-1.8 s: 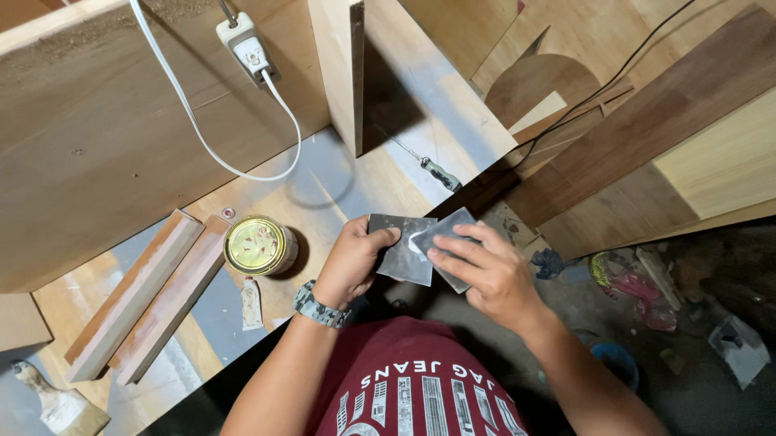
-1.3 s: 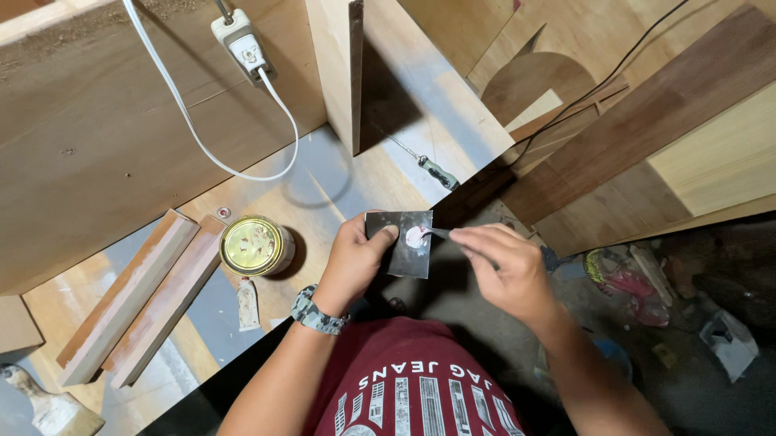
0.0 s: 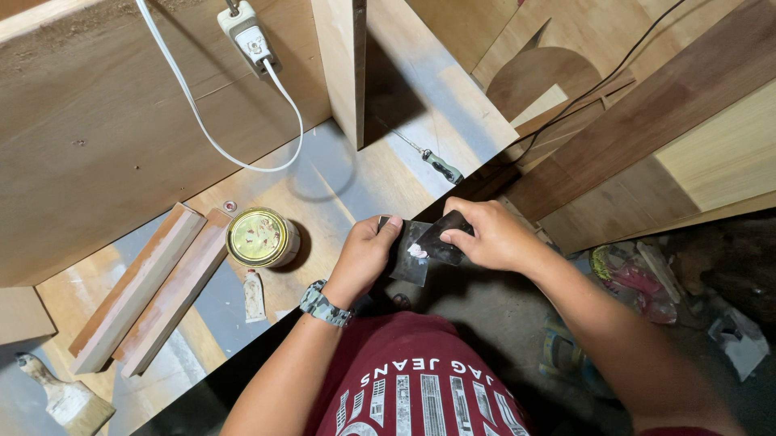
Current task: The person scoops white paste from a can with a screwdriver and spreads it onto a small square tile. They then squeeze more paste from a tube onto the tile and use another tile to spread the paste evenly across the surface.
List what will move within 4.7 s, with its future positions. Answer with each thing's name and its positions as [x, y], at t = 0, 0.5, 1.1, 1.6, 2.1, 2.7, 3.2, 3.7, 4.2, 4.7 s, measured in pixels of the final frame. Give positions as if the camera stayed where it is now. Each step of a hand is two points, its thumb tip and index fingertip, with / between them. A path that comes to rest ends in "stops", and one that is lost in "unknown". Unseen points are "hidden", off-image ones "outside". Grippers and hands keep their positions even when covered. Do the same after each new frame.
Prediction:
square metal scraper plate: [405, 249] [389, 219] [420, 232] [406, 241] [409, 253] [408, 253] [401, 251] [402, 252] [397, 251] [396, 249]
dark metal scraper plate: [446, 237] [467, 238] [468, 239] [496, 225] [486, 236] [474, 254] [457, 265] [460, 260] [454, 250] [452, 256]
left hand: [395, 225]/[404, 241] [379, 202]/[387, 212] [411, 219]/[414, 224] [394, 226]/[398, 228] [406, 235]/[410, 240] [402, 236]/[408, 245] [394, 233]/[397, 239] [395, 233]/[399, 240] [393, 229]/[394, 235] [391, 230]/[393, 236]
right hand: [449, 244]/[450, 231] [471, 244]/[453, 233] [473, 254]/[453, 245] [503, 225]/[509, 201] [492, 239]/[490, 218] [477, 259]/[473, 243] [468, 283]/[431, 271] [485, 279]/[437, 267] [481, 268]/[435, 260] [479, 275]/[431, 268]

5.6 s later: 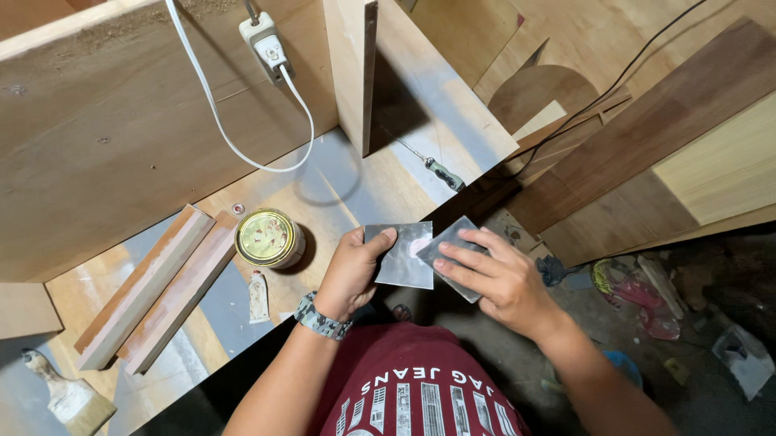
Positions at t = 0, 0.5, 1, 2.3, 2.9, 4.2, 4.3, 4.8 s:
square metal scraper plate: [401, 254] [404, 256] [402, 252] [406, 255] [407, 258] [427, 240] [426, 240] [421, 254]
dark metal scraper plate: [458, 258] [459, 255] [462, 251] [474, 240] [454, 244] [474, 249] [474, 247] [512, 236]
left hand: [397, 236]/[398, 242] [403, 234]/[404, 242] [399, 232]/[399, 239] [406, 243]/[414, 238] [405, 243]/[413, 242] [418, 225]/[419, 232] [417, 225]/[418, 233] [413, 235]/[412, 237]
right hand: [486, 279]/[437, 269] [486, 276]/[439, 266] [487, 275]/[441, 264] [478, 243]/[475, 236] [459, 247]/[460, 241] [483, 267]/[461, 256] [484, 264]/[461, 253] [524, 237]/[519, 206]

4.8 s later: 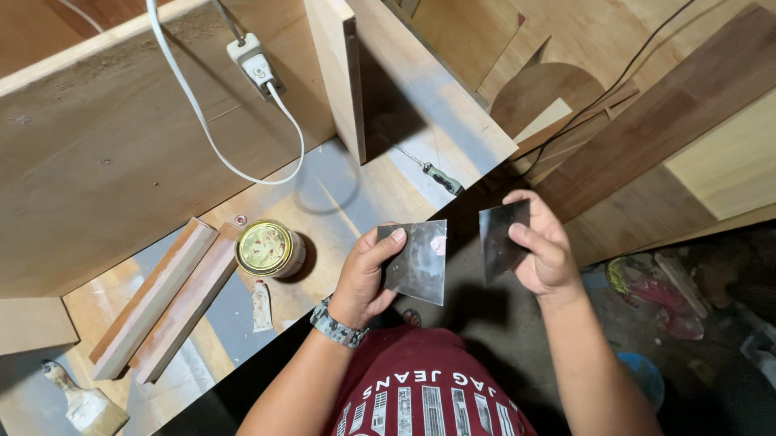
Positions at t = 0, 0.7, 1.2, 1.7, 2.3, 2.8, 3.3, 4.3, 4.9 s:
square metal scraper plate: [413, 259] [407, 263] [412, 265] [413, 266] [412, 264] [402, 241] [424, 247] [411, 263] [417, 265]
dark metal scraper plate: [504, 239] [496, 244] [481, 245] [476, 249] [469, 258] [489, 253] [469, 257] [502, 249] [488, 256]
left hand: [405, 240]/[405, 242] [397, 244]/[398, 245] [411, 251]/[417, 251] [410, 247]/[417, 252] [409, 245]/[414, 251] [386, 226]/[390, 227] [413, 233]/[416, 236] [402, 243]/[404, 243] [414, 252]/[421, 248]
right hand: [516, 239]/[510, 208] [496, 238]/[502, 217] [484, 246]/[484, 229] [480, 249]/[484, 233] [471, 259]/[475, 245] [495, 263]/[494, 233] [473, 277]/[454, 273] [506, 246]/[506, 224] [493, 260]/[491, 233]

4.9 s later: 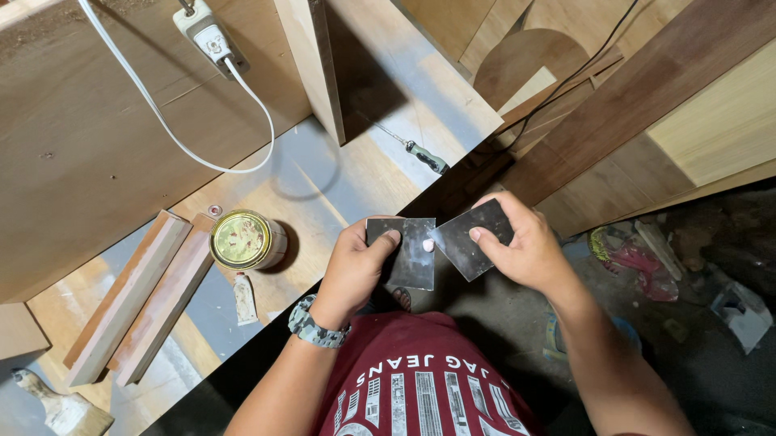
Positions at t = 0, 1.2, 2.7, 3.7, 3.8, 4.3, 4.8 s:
square metal scraper plate: [401, 252] [392, 247] [389, 246] [375, 250] [376, 251] [370, 247] [370, 245]
dark metal scraper plate: [474, 239] [452, 242] [440, 239] [433, 236] [426, 241] [427, 241] [425, 233]
left hand: [399, 238]/[405, 234] [386, 235]/[390, 231] [386, 232]/[388, 231] [370, 233]/[373, 230] [370, 235]/[372, 231] [361, 235]/[363, 231] [363, 231]/[365, 227]
right hand: [479, 242]/[477, 215] [480, 261]/[431, 255] [477, 259]/[423, 255] [465, 252]/[415, 254] [460, 256]/[408, 259] [465, 263]/[407, 259] [462, 256]/[407, 252]

